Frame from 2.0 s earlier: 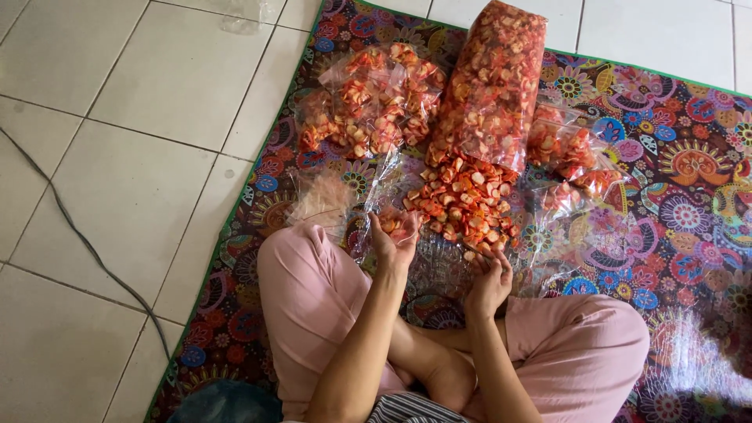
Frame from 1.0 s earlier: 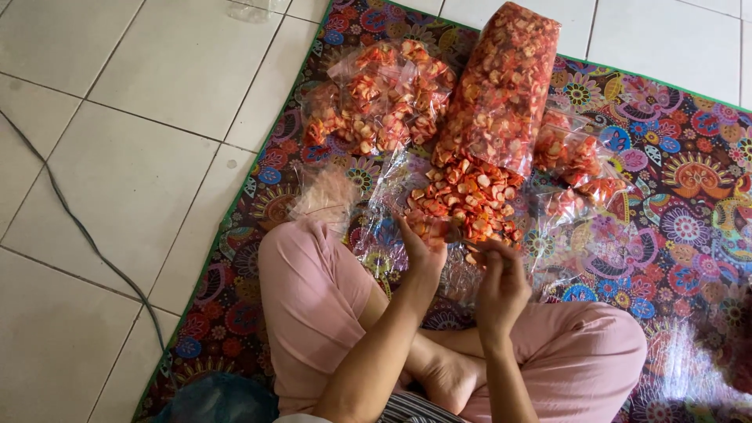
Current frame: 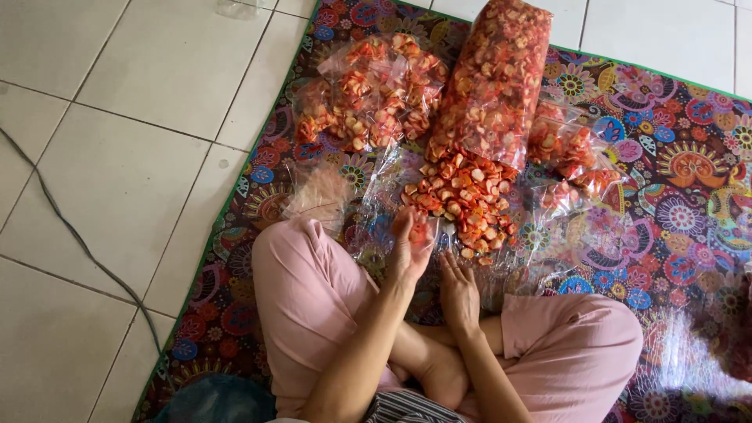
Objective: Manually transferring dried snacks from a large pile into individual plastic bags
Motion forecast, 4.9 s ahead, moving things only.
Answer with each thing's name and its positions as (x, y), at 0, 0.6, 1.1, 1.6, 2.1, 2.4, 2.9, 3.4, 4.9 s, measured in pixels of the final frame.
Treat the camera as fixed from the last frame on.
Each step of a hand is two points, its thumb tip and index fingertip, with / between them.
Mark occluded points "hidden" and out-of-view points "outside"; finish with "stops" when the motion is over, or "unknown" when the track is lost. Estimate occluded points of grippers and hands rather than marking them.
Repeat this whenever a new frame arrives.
small clear plastic snack bag: (419, 231) (427, 219) (441, 258) (443, 256) (442, 256) (443, 254) (453, 254) (484, 204) (456, 171)
metal spoon: (448, 241) (447, 256) stops
left hand: (409, 212)/(412, 215) (444, 234)/(424, 211) (457, 240)/(463, 240) (453, 233)/(454, 236) (455, 233)/(459, 236) (451, 234)/(453, 234) (459, 232)/(460, 233) (496, 182)/(494, 181) (461, 145)/(459, 149)
right hand: (444, 275)/(441, 255) (482, 245)/(476, 238) (465, 243)/(461, 246) (469, 240)/(468, 242) (468, 238)/(465, 241) (469, 237)/(463, 240) (468, 234)/(463, 240) (500, 191)/(494, 190) (468, 174)/(473, 177)

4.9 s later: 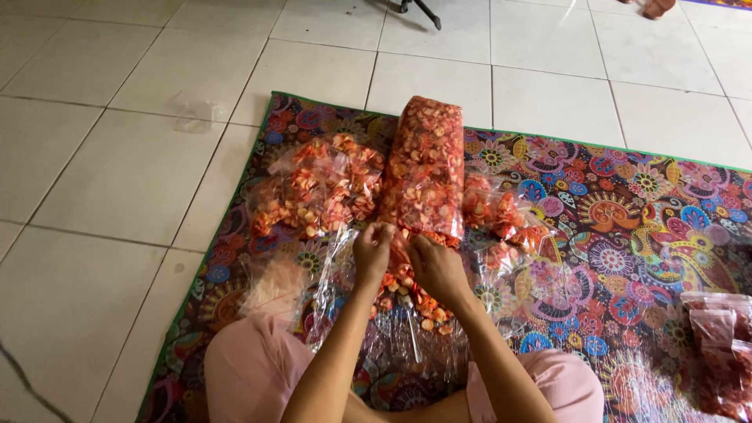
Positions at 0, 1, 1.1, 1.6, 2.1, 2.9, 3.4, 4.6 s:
small clear plastic snack bag: (398, 253) (508, 234) (509, 229) stops
small clear plastic snack bag: hidden hidden hidden (276, 279) (264, 258) (407, 271) (398, 292) (416, 300)
left hand: (396, 231)/(396, 234) (334, 284)/(338, 277) (339, 285)/(342, 279) (275, 268)/(273, 277) (250, 261)/(250, 262) (415, 301)/(411, 290) (411, 302)/(406, 308) (421, 316)/(406, 322)
right hand: (408, 255)/(413, 256) (510, 232)/(510, 225) (512, 233)/(514, 227) (492, 290)/(500, 273) (425, 349)/(419, 339) (410, 301)/(410, 290) (407, 313)/(409, 298) (421, 319)/(426, 296)

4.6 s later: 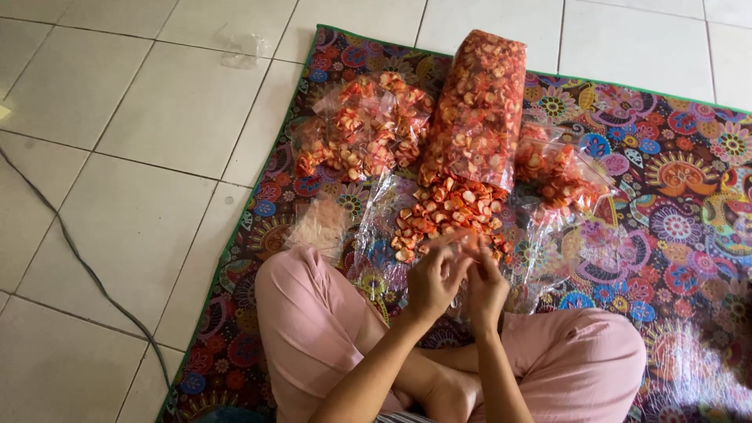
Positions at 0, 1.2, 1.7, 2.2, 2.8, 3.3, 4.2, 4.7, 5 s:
small clear plastic snack bag: (465, 246) (409, 241) (391, 245) (381, 245) (380, 244) (379, 243) (427, 243) (400, 247) (401, 244)
metal spoon: hidden (447, 261) (458, 266) (464, 232) (430, 277) (438, 246) (460, 237) (470, 244) (486, 253)
left hand: (471, 261)/(454, 265) (406, 224)/(396, 215) (379, 230)/(377, 219) (362, 229)/(363, 219) (360, 232)/(361, 220) (361, 231)/(363, 220) (405, 223)/(418, 234) (381, 222)/(393, 233) (385, 221)/(397, 229)
right hand: (468, 266)/(476, 243) (454, 277)/(460, 273) (461, 278)/(468, 278) (476, 248)/(488, 240) (459, 268)/(458, 263) (458, 252)/(459, 247) (488, 252)/(482, 242) (477, 254)/(475, 242) (522, 252)/(520, 239)

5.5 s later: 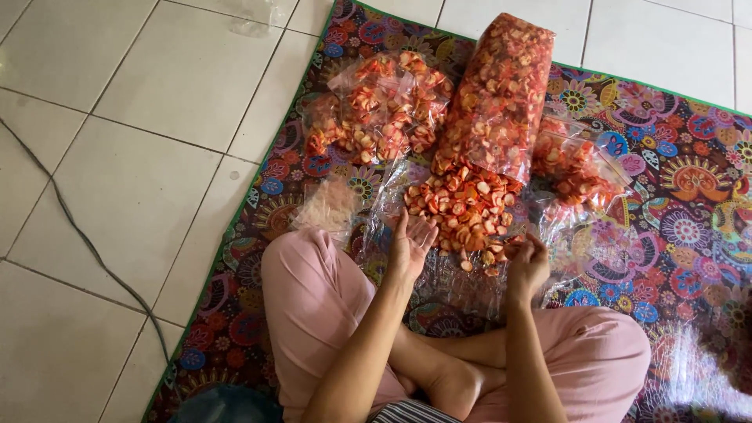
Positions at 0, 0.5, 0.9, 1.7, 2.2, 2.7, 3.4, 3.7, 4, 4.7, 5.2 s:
small clear plastic snack bag: (418, 233) (420, 231) (419, 230) (445, 227) (434, 220) (420, 225) (422, 228) (425, 227) (436, 227) (414, 226) (407, 230)
metal spoon: (498, 242) (494, 237) (487, 239) (481, 214) (491, 216) (486, 239) (480, 230) (482, 229) (475, 223) (458, 252) (457, 235)
left hand: (404, 208)/(414, 217) (404, 206)/(414, 215) (403, 205)/(415, 215) (419, 200)/(437, 211) (416, 195)/(426, 208) (402, 203)/(410, 216) (405, 206)/(413, 218) (405, 205)/(419, 216) (414, 206)/(428, 215) (396, 203)/(412, 212) (385, 205)/(400, 217)
right hand: (532, 244)/(529, 236) (524, 240)/(523, 234) (517, 234)/(516, 226) (527, 215)/(519, 204) (536, 230)/(531, 216) (518, 245)/(517, 238) (508, 236)/(506, 228) (520, 237)/(516, 228) (517, 231)/(511, 219) (484, 255)/(482, 247) (483, 243)/(483, 235)

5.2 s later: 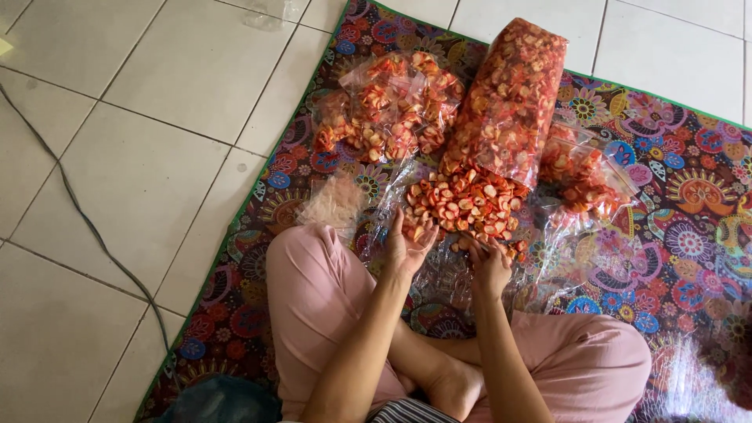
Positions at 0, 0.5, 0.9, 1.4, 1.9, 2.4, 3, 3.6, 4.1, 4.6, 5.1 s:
small clear plastic snack bag: (416, 230) (421, 233) (431, 232) (434, 233) (413, 237) (409, 236) (404, 233) (394, 228) (407, 237) (430, 238) (418, 239)
metal spoon: (465, 237) (481, 243) (457, 231) (450, 250) (467, 270) (459, 250) (459, 252) (459, 246) (474, 250) (454, 239) (471, 256)
left hand: (396, 204)/(409, 216) (396, 209)/(412, 220) (405, 213)/(425, 214) (415, 207)/(427, 216) (393, 215)/(406, 221) (388, 215)/(403, 222) (383, 213)/(397, 220) (372, 212)/(387, 216) (385, 218)/(400, 224) (401, 223)/(417, 228) (404, 219)/(415, 228)
right hand: (491, 246)/(492, 239) (523, 254)/(521, 245) (492, 247)/(484, 237) (467, 267)/(456, 256) (504, 269)/(500, 261) (482, 253)/(480, 246) (496, 260)/(493, 253) (470, 253)/(468, 247) (511, 259)/(509, 250) (484, 257)/(477, 250) (476, 275)/(472, 266)

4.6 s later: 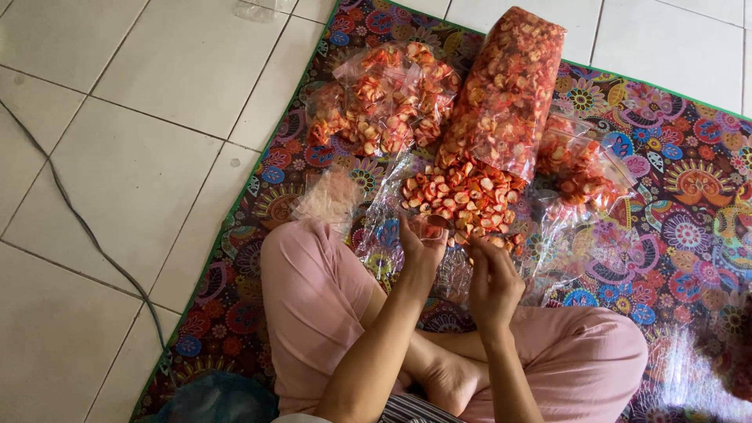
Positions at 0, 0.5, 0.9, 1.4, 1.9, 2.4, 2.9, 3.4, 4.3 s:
small clear plastic snack bag: (428, 230) (416, 231) (427, 239) (459, 231) (483, 229) (491, 224) (471, 227) (484, 230) (481, 234)
metal spoon: (451, 229) (469, 247) (469, 243) (469, 267) stops
left hand: (399, 215)/(415, 220) (402, 211)/(412, 220) (418, 216)/(428, 219) (457, 229)/(429, 210) (488, 219)/(482, 210) (489, 208)/(484, 212) (469, 195)/(470, 193) (502, 220)/(486, 226) (486, 216)/(483, 220)
right hand: (482, 248)/(475, 240) (474, 267)/(471, 257) (463, 272)/(465, 260) (485, 240)/(480, 238) (489, 210)/(495, 195) (504, 208)/(497, 207) (485, 233)/(484, 231) (502, 219)/(500, 220) (499, 227)/(496, 228)

